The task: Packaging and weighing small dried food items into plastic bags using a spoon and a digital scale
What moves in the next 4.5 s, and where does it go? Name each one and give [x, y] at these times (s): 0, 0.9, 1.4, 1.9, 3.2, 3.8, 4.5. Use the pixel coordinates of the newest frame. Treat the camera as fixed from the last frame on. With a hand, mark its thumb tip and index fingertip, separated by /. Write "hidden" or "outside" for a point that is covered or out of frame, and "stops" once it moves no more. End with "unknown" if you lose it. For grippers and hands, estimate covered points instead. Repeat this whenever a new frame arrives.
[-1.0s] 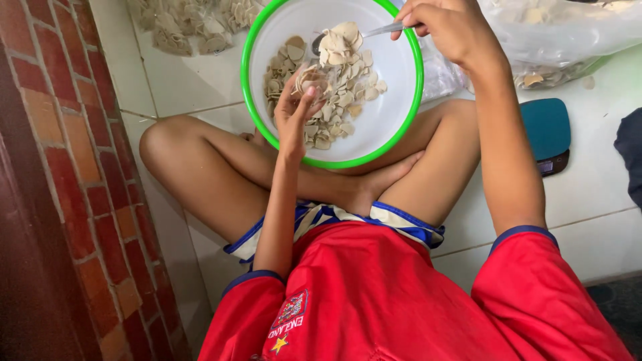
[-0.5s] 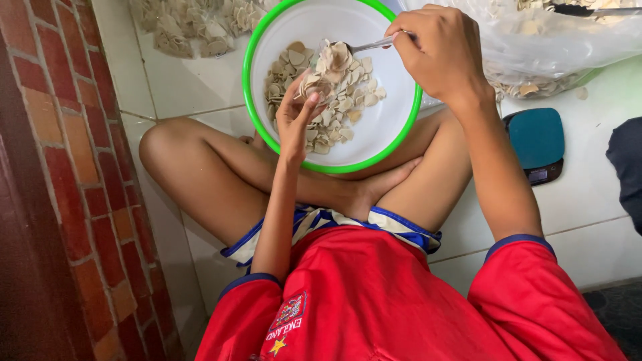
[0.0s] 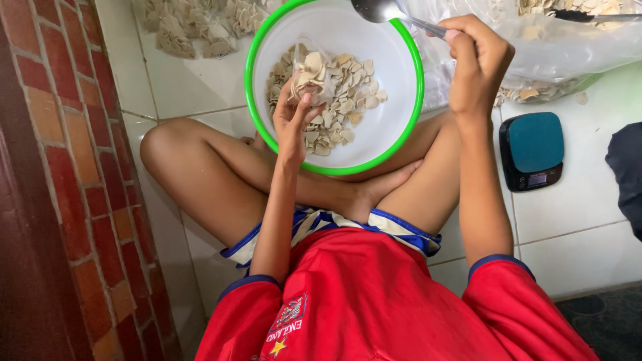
metal spoon: [406, 18] [339, 130] stops
small clear plastic bag of dried chips: [310, 79] [340, 93] [358, 105] [537, 140] [528, 161] [528, 161] [538, 127]
left hand: [309, 96]/[299, 75] [330, 100]/[321, 78] [373, 111]/[357, 91] [415, 180]/[424, 167] [411, 221]/[412, 234] [413, 221]/[414, 234] [408, 224]/[417, 219]
right hand: [451, 35]/[428, 35] [359, 111]/[365, 89] [382, 104]/[383, 100] [572, 139]/[570, 138] [541, 232]/[554, 218] [550, 212]/[558, 204] [569, 125]/[564, 122]

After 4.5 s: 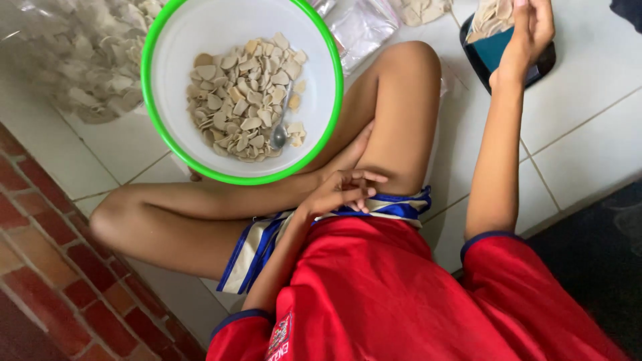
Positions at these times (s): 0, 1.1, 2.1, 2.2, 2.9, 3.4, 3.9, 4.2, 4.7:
metal spoon: [284, 114] [273, 109] [237, 61] [223, 44] [193, 66] [205, 75] [215, 80] [218, 74] [241, 28]
small clear plastic bag of dried chips: [492, 17] [225, 103] [220, 99] [217, 99] [218, 103] [230, 112] [236, 118] [235, 119] [225, 109]
left hand: [373, 193]/[385, 181] [222, 121]/[207, 101] [209, 122]/[201, 101] [209, 122]/[200, 101] [210, 121]/[199, 100] [218, 125]/[211, 107] [222, 128]/[215, 105] [220, 128]/[215, 107] [212, 128]/[205, 109]
right hand: outside [271, 102]/[263, 95] [241, 64]/[240, 59] [244, 55]/[240, 50] [224, 105]/[224, 75] [207, 23]/[227, 59] [204, 10]/[229, 66] outside/[225, 56] outside/[262, 1]

